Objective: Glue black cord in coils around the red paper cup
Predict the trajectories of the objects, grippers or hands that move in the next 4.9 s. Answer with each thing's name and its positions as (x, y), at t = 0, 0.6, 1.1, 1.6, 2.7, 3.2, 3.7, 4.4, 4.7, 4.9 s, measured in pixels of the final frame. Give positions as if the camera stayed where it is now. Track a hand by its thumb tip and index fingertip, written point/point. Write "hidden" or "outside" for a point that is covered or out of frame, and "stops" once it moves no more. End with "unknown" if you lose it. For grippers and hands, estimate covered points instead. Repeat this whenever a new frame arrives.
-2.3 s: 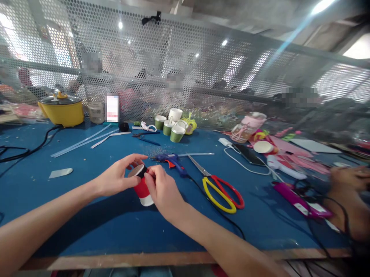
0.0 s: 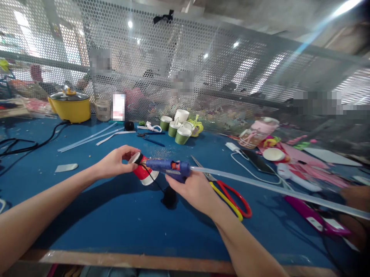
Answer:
red paper cup: (145, 172) (144, 172) (146, 171) (145, 172) (146, 172) (145, 171) (146, 173) (145, 177) (150, 184) (153, 188)
blue hot glue gun: (170, 167) (170, 169) (176, 165) (176, 164) (177, 165) (178, 159) (175, 155) (176, 160) stops
left hand: (137, 165)/(140, 154) (136, 166)/(140, 155) (135, 168)/(142, 155) (135, 170)/(143, 155) (133, 171)/(143, 150) (135, 170)/(143, 150) (135, 170)/(144, 150) (138, 173)/(146, 151) (141, 178)/(150, 156) (142, 183)/(153, 160)
right hand: (169, 175)/(170, 181) (170, 175)/(169, 180) (172, 173)/(176, 182) (171, 172)/(178, 184) (171, 174)/(175, 182) (171, 169)/(174, 173) (175, 157)/(180, 166) (152, 177)/(154, 181) (158, 169)/(159, 174) (159, 169)/(158, 175)

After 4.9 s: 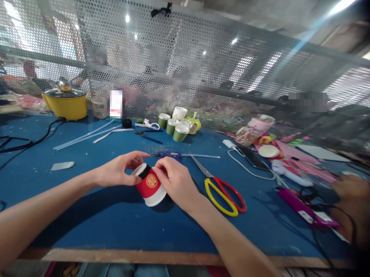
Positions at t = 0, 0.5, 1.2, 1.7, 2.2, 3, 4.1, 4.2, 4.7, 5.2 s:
red paper cup: (150, 185) (152, 187) (151, 189) (149, 187) (147, 184) (146, 183) (143, 171) (141, 168) (141, 169) (140, 166)
black cord bundle: hidden hidden hidden hidden hidden hidden (170, 193) (173, 196) (165, 200) (165, 200)
left hand: (140, 179)/(150, 157) (140, 184)/(152, 159) (140, 186)/(154, 160) (138, 183)/(151, 161) (142, 184)/(150, 158) (142, 179)/(150, 158) (134, 169)/(144, 151) (133, 166)/(142, 149) (134, 166)/(142, 148) (132, 163)/(139, 146)
right hand: (156, 166)/(156, 172) (157, 168)/(155, 172) (156, 169)/(157, 174) (155, 169)/(156, 173) (154, 168)/(154, 172) (153, 171)/(150, 174) (155, 168)/(161, 179) (160, 166)/(162, 178) (177, 165)/(176, 163) (169, 157)/(172, 160)

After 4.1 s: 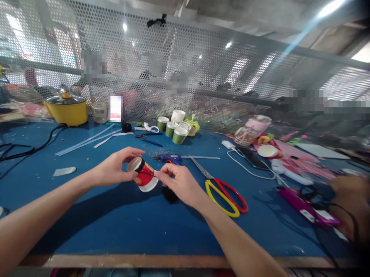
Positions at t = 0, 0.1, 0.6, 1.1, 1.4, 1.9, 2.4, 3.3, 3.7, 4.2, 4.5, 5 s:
blue hot glue gun: (173, 158) (173, 158) (171, 159) (173, 153) (168, 161) (164, 166) (168, 165) (170, 163) (169, 163) (166, 168) (167, 167) (170, 161)
black cord bundle: (170, 195) (173, 198) (166, 202) stops
left hand: (135, 173)/(144, 154) (134, 170)/(142, 153) (135, 170)/(142, 152) (133, 167)/(139, 149) (133, 165)/(137, 148) (133, 164)/(135, 147) (134, 165)/(137, 147) (131, 169)/(139, 149) stops
right hand: (155, 171)/(162, 182) (160, 169)/(163, 180) (177, 168)/(176, 165) (168, 160)/(172, 162) (162, 170)/(164, 175) (163, 173)/(162, 176) (164, 172)/(162, 175) (165, 172)/(166, 178) (165, 171)/(166, 178) (163, 176)/(164, 182) (163, 175)/(166, 183) (165, 169)/(168, 177)

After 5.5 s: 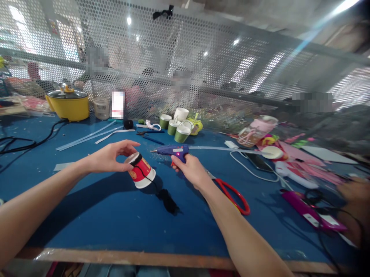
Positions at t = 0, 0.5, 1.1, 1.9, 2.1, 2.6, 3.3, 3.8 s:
red paper cup: (141, 171) (140, 178) (142, 183) (144, 184) (145, 185) stops
left hand: (133, 167)/(140, 147) (132, 170)/(142, 155) (134, 177)/(146, 161) (137, 180)/(147, 163) (136, 180)/(147, 163) (135, 180)/(147, 164) (134, 181)/(147, 163) (138, 184)/(150, 162)
right hand: (171, 156)/(174, 162) (171, 159)/(173, 162) (156, 169)/(159, 173) (155, 168)/(155, 174) (155, 168)/(154, 175) (153, 169)/(153, 175) (152, 167)/(153, 175) (154, 167)/(155, 173)

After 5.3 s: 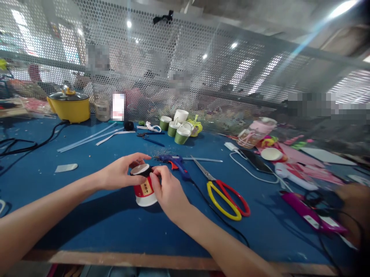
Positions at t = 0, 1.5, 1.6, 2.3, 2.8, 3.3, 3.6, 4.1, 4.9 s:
red paper cup: (144, 186) (142, 177) stops
blue hot glue gun: (174, 160) (178, 150) (180, 155) (172, 166) (174, 166) (175, 164) (174, 166) (172, 169) (175, 165)
left hand: (145, 179)/(151, 160) (139, 171)/(144, 154) (139, 169)/(143, 153) (138, 167)/(141, 152) (138, 169)/(142, 152) (135, 170)/(143, 153) stops
right hand: (153, 173)/(152, 177) (176, 161)/(176, 162) (172, 163)/(174, 165) (167, 174)/(172, 184) (168, 174)/(173, 185) (169, 173)/(173, 182) (169, 174)/(173, 185) (167, 177)/(170, 186) (169, 173)/(174, 184)

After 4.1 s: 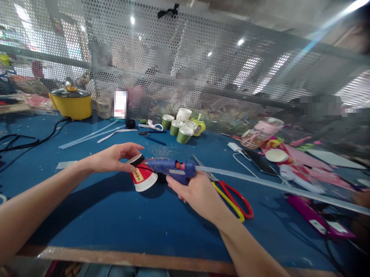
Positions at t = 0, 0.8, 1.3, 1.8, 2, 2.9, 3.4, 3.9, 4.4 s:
red paper cup: (143, 173) (143, 174) (143, 173) (143, 176) (143, 178) (148, 190) (153, 190) (156, 191) (153, 186)
blue hot glue gun: (175, 168) (177, 165) (175, 160) (177, 154) (173, 158) (179, 160) stops
left hand: (136, 169)/(144, 151) (136, 170)/(145, 151) (135, 169)/(144, 151) (137, 172)/(145, 152) (137, 173)/(147, 154) (140, 185)/(153, 163) (143, 188)/(156, 163) (143, 189)/(157, 163) (151, 188)/(156, 158)
right hand: (168, 177)/(172, 186) (171, 173)/(176, 184) (169, 170)/(172, 177) (177, 156)/(179, 167) (174, 159)/(174, 163) (157, 172)/(157, 176) (158, 168)/(160, 174) stops

